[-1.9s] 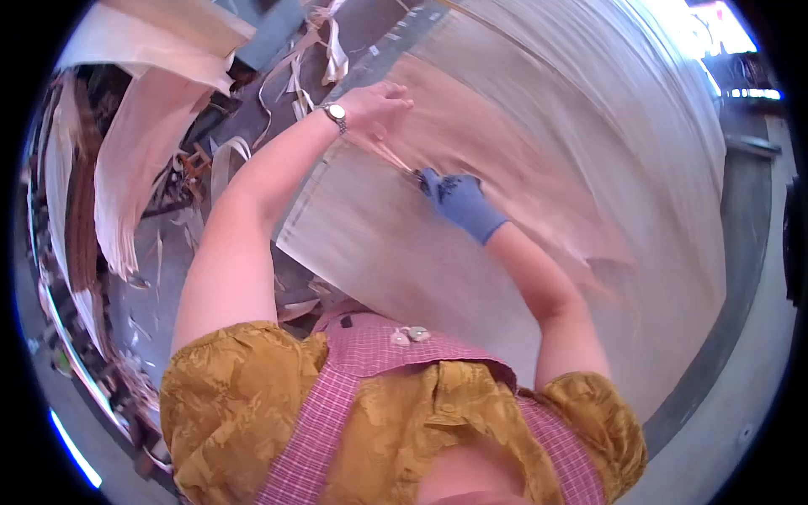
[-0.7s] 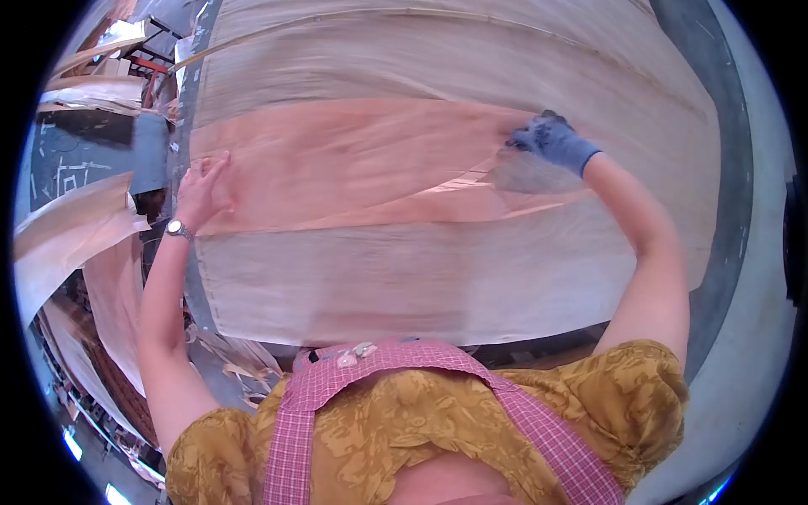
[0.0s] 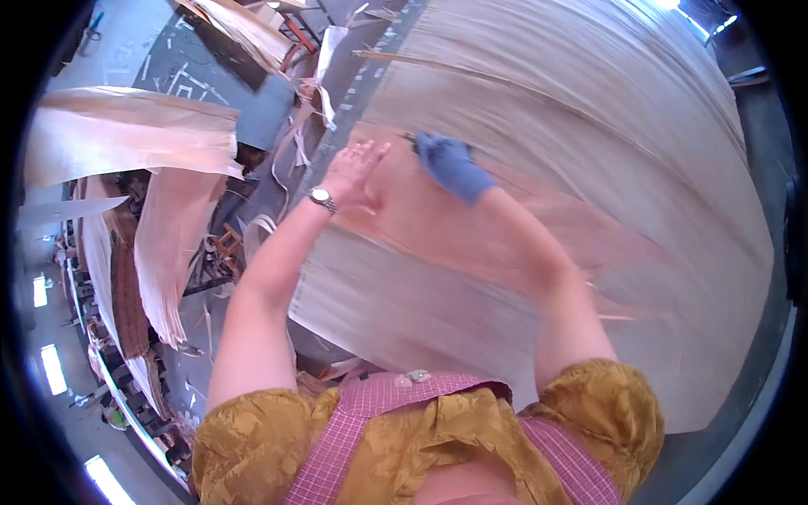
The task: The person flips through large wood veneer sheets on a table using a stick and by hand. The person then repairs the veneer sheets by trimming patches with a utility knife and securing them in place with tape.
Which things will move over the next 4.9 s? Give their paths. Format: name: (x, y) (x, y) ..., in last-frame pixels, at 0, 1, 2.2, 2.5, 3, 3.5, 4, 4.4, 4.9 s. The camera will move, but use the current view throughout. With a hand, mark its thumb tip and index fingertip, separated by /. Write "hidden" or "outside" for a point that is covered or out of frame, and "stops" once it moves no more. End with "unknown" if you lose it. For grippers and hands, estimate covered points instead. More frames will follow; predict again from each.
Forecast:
utility knife: (412, 139) (511, 183) (680, 295) (568, 318) (565, 324) (559, 335) (540, 360) (653, 318) (639, 285)
bunch of thin veneer trimmings: hidden hidden (654, 264) (544, 307) (510, 454) hidden hidden hidden hidden
short white tape strip: hidden (354, 276) (340, 266) (340, 263) (347, 255) (464, 295) (515, 350) (635, 315) (631, 270)
left hand: (373, 210)/(387, 148) (449, 207)/(438, 146) (443, 204)/(437, 140) (443, 202)/(434, 137) (451, 210)/(439, 142) (579, 162)/(580, 181) (604, 266)/(615, 242) (606, 297)/(625, 273) (616, 287)/(633, 270)
right hand: (424, 150)/(424, 143) (525, 196)/(525, 188) (651, 297)/(654, 291) (577, 329)/(583, 316) (499, 477)/(501, 477) (522, 358)/(543, 326) (534, 372)/(536, 366) (637, 319)/(631, 316) (628, 287)/(621, 287)

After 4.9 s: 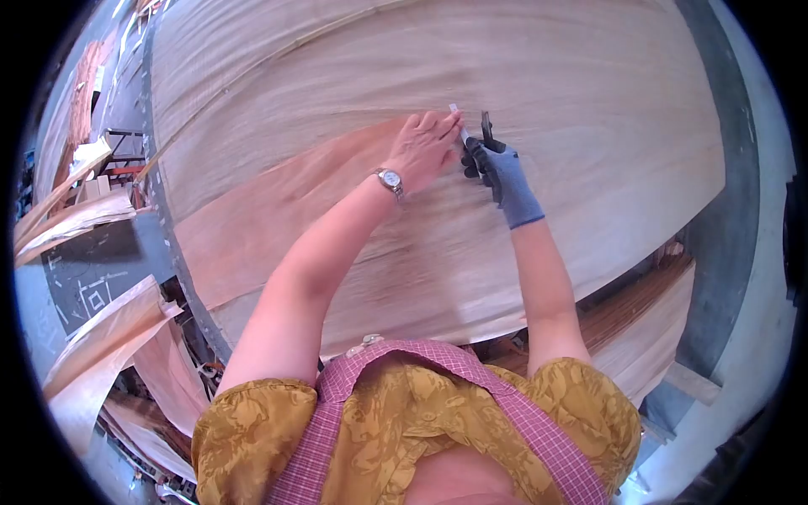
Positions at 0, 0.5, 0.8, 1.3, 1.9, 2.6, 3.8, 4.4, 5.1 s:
utility knife: (486, 128) (462, 131) (393, 231) (215, 372) (166, 267) (211, 216) (283, 351) hidden hidden
short white tape strip: (460, 124) (450, 127) (304, 241) (191, 369) (168, 275) hidden hidden hidden hidden
left hand: (455, 154)/(460, 122) (433, 136)/(435, 134) (283, 224)/(287, 228) (181, 376)/(186, 369) (189, 269)/(175, 247) (177, 246)/(176, 232) (218, 210)/(223, 186) (118, 468)/(130, 468) unknown
right hand: (470, 141)/(468, 146) (444, 154)/(438, 150) (376, 249)/(375, 234) (212, 381)/(216, 371) (166, 279)/(173, 276) (205, 223)/(215, 222) (271, 336)/(274, 345) unknown

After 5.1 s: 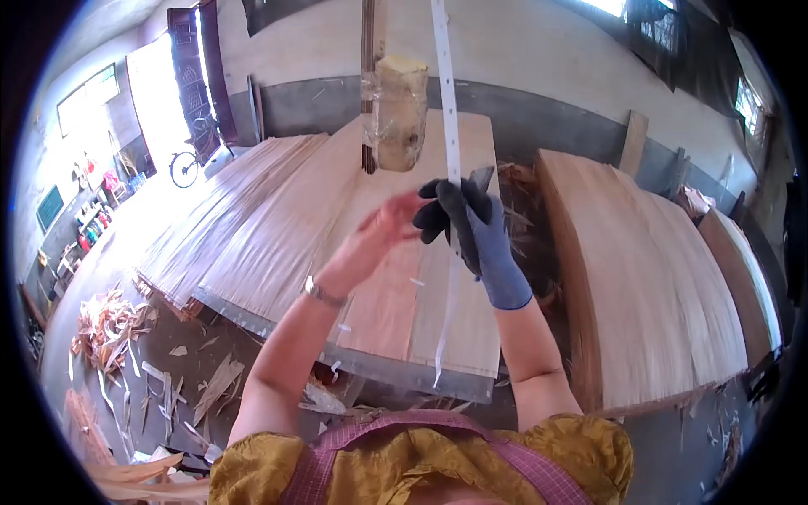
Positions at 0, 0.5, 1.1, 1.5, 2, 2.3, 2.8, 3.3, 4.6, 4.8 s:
utility knife: (481, 182) (494, 216) (456, 279) (388, 316) (325, 359) hidden hidden hidden (436, 346) (431, 332)
long white perforated tape strip: (452, 271) (463, 293) (442, 352) (396, 379) (351, 402) (334, 378) (333, 383) (187, 336) (418, 351) (451, 376)
left hand: (391, 213)/(421, 200) (449, 198)/(461, 214) (402, 238)/(420, 242) (347, 286)/(358, 292) (313, 358)/(311, 359) (300, 365)/(295, 368) (283, 360)/(280, 361) (126, 325)/(120, 323) (414, 365)/(412, 345) (414, 369)/(411, 347)
right hand: (445, 188)/(427, 194) (464, 227)/(444, 229) (423, 288)/(426, 260) (363, 326)/(372, 300) (317, 369)/(322, 352) (337, 385)/(339, 373) (303, 362)/(303, 360) (294, 375)/(298, 370) (430, 352)/(434, 354) (440, 336)/(443, 335)

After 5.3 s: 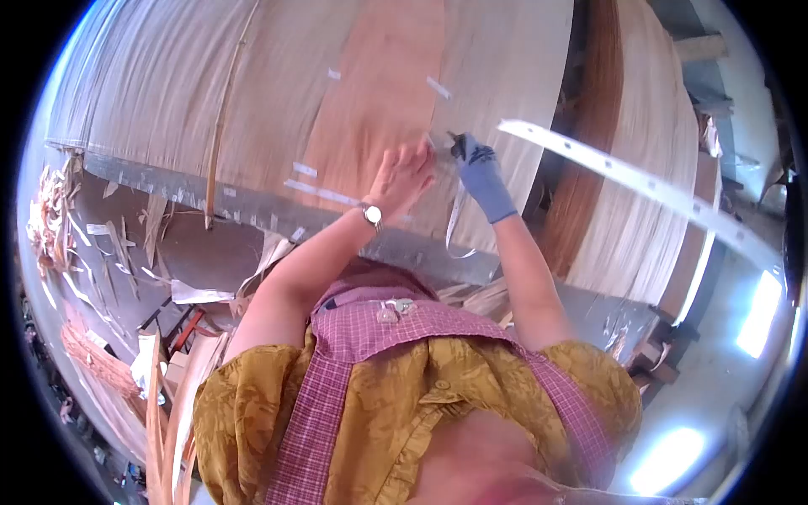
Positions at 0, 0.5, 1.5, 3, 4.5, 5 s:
utility knife: (456, 141) (472, 36) outside (320, 302) hidden hidden
large pale veneer sheet: (265, 88) (265, 88) (265, 88) hidden (287, 6) (389, 1)
long bamboo stick: (223, 101) (223, 101) (223, 101) (223, 101) (284, 67) hidden
long white perforated tape strip: (453, 221) (481, 110) (430, 43) (268, 308) (154, 149) (363, 143)
left hand: (428, 176)/(430, 152) (445, 48)/(447, 26) (384, 4)/outside (305, 191)/(312, 185) (184, 76)/(186, 74) (439, 156)/(433, 135)
right hand: (460, 147)/(465, 140) (463, 42)/(467, 47) (401, 2)/(406, 8) (298, 317)/(300, 309) (269, 202)/(285, 185) (339, 220)/(364, 194)

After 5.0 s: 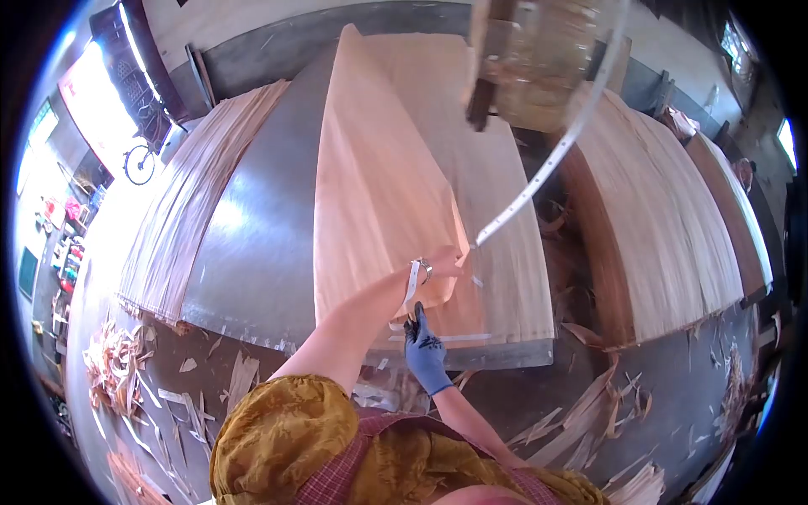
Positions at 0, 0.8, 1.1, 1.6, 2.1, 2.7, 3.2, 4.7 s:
utility knife: hidden (627, 308) (693, 301) (736, 276) (740, 270) (729, 284) (717, 306) hidden
pink veneer patch: (470, 297) (495, 268) (586, 268) (647, 247) (685, 251) (679, 268) (669, 281) (670, 286)
large pale veneer sheet: (398, 196) (527, 223) (599, 218) (657, 219) (682, 224) (680, 235) (672, 248) (668, 261)
long white perforated tape strip: (413, 284) (531, 395) (561, 396) (598, 337) (658, 328) (663, 337) (654, 355) (668, 348)
pale tapered veneer offcut: hidden hidden (529, 266) (556, 291) (633, 259) (640, 282) (631, 301) (646, 307)
left hand: (462, 274)/(454, 264) (604, 358)/(597, 357) (595, 345)/(589, 352) (591, 295)/(591, 298) (651, 284)/(648, 282) (655, 297)/(650, 295) (646, 321)/(641, 320) (657, 316)/(656, 316)
right hand: (409, 325)/(421, 307) (619, 306)/(615, 312) (689, 296)/(686, 299) (733, 274)/(730, 275) (738, 267)/(736, 268) (728, 281)/(726, 280) (716, 304)/(715, 303) (714, 304)/(713, 301)

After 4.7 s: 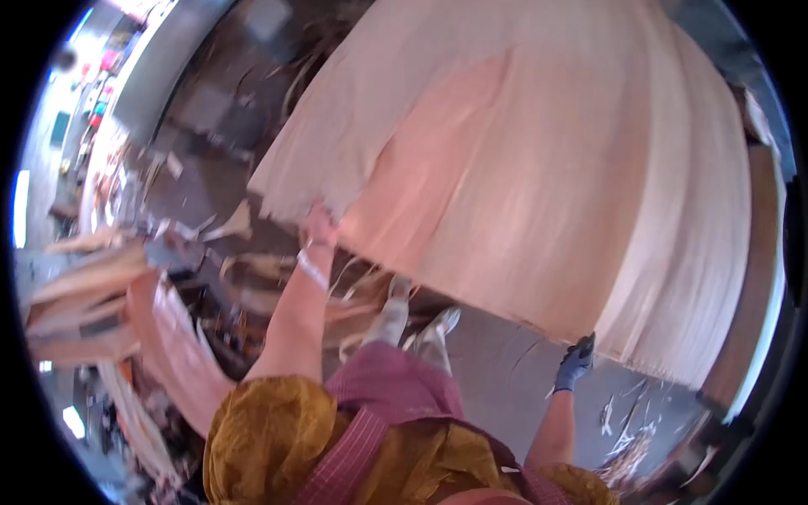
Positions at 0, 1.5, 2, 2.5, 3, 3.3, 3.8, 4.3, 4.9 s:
pink veneer patch: (417, 177) (430, 184) (443, 164) (442, 169) (411, 174) stops
large pale veneer sheet: (518, 158) (528, 225) (568, 169) (584, 171) (520, 167) stops
long bamboo stick: hidden hidden hidden hidden (577, 201) (568, 188) (575, 169) (575, 143) (434, 31)
long white perforated tape strip: (313, 270) (277, 271) (299, 268) (303, 266) (305, 295) (295, 277) (301, 278) (274, 364) hidden
pale tapered veneer offcut: (309, 170) (309, 163) (327, 164) (320, 177) (318, 180) (315, 184) (318, 187) (289, 242) hidden
left hand: (317, 198)/(324, 199) (311, 209)/(316, 210) (315, 211)/(320, 210) (319, 214)/(326, 213) (325, 231)/(324, 216) (341, 241)/(346, 224) (343, 237)/(344, 234) (286, 318)/(278, 296) (251, 388)/(256, 387)
right hand: (585, 340)/(592, 333) (576, 334)/(585, 330) (568, 360)/(566, 369) (606, 422)/(597, 433) (533, 279)/(524, 290) (524, 271)/(517, 281) (522, 269)/(520, 284) (522, 269)/(514, 276) (392, 201)/(403, 207)

